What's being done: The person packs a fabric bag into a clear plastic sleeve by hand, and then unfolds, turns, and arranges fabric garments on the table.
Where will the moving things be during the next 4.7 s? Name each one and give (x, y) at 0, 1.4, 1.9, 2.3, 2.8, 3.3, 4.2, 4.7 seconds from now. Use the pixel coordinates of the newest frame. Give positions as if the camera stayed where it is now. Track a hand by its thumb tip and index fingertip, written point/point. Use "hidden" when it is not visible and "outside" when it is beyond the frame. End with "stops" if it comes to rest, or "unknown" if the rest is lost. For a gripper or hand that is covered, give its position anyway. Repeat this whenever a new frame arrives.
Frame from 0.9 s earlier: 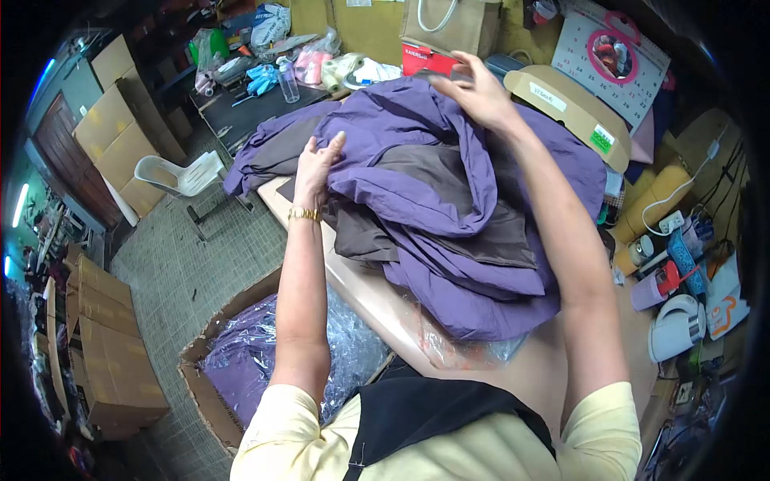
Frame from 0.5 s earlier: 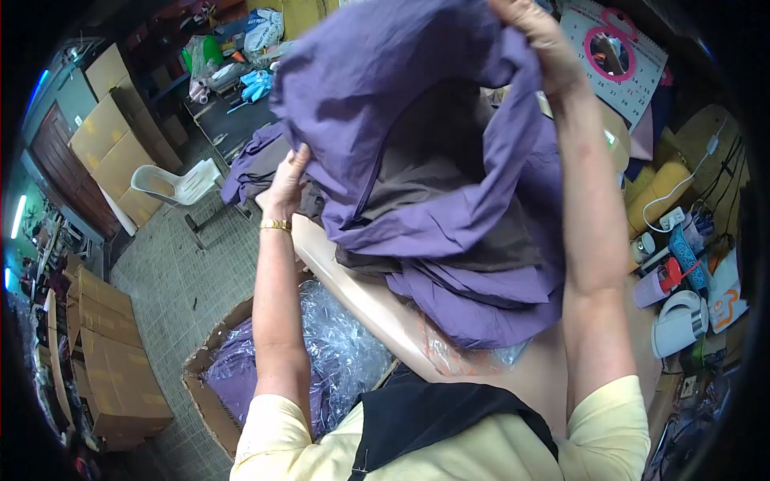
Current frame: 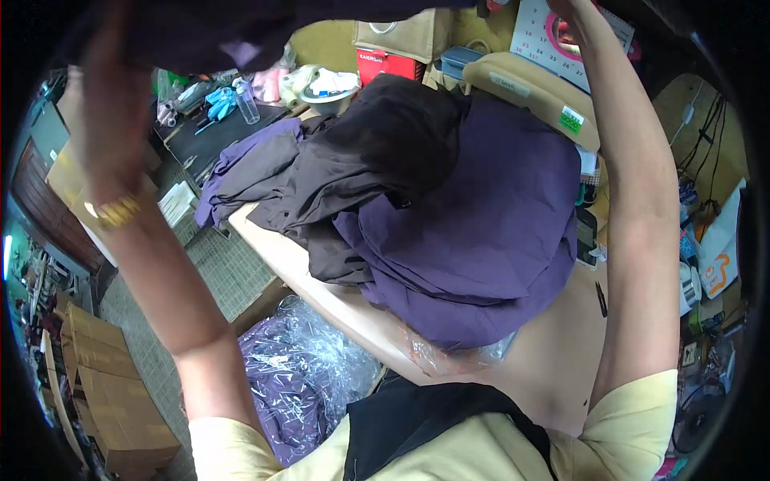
purple and dark grey garment: (265, 24) (396, 190) (396, 190) (396, 190) (396, 190) hidden hidden hidden
purple and dark grey garment: (253, 168) (245, 171) (284, 105) (344, 113) (425, 133) (439, 152) (416, 200) (414, 207)
left hand: (142, 50)/(141, 24) (286, 171)/(273, 158) (299, 50)/(298, 38) unknown
right hand: outside (425, 171)/(436, 138) (427, 170)/(435, 138) unknown

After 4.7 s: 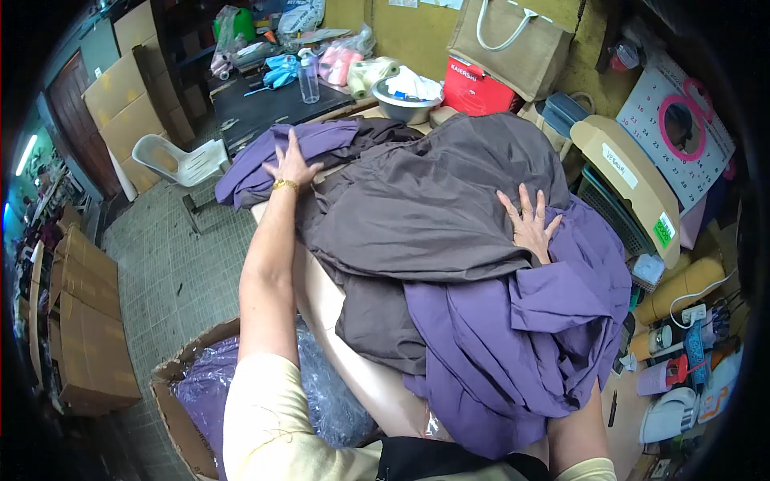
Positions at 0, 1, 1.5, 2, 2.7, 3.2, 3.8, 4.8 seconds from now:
purple and dark grey garment: (283, 150) (464, 57) (641, 173) (666, 160) (518, 367) (532, 276) (465, 233) (465, 233)
purple and dark grey garment: hidden (289, 216) (289, 216) (289, 216) (289, 216) (302, 171) (307, 155) (461, 119)
right hand: (500, 234)/(500, 193) (530, 170)/(555, 135) unknown

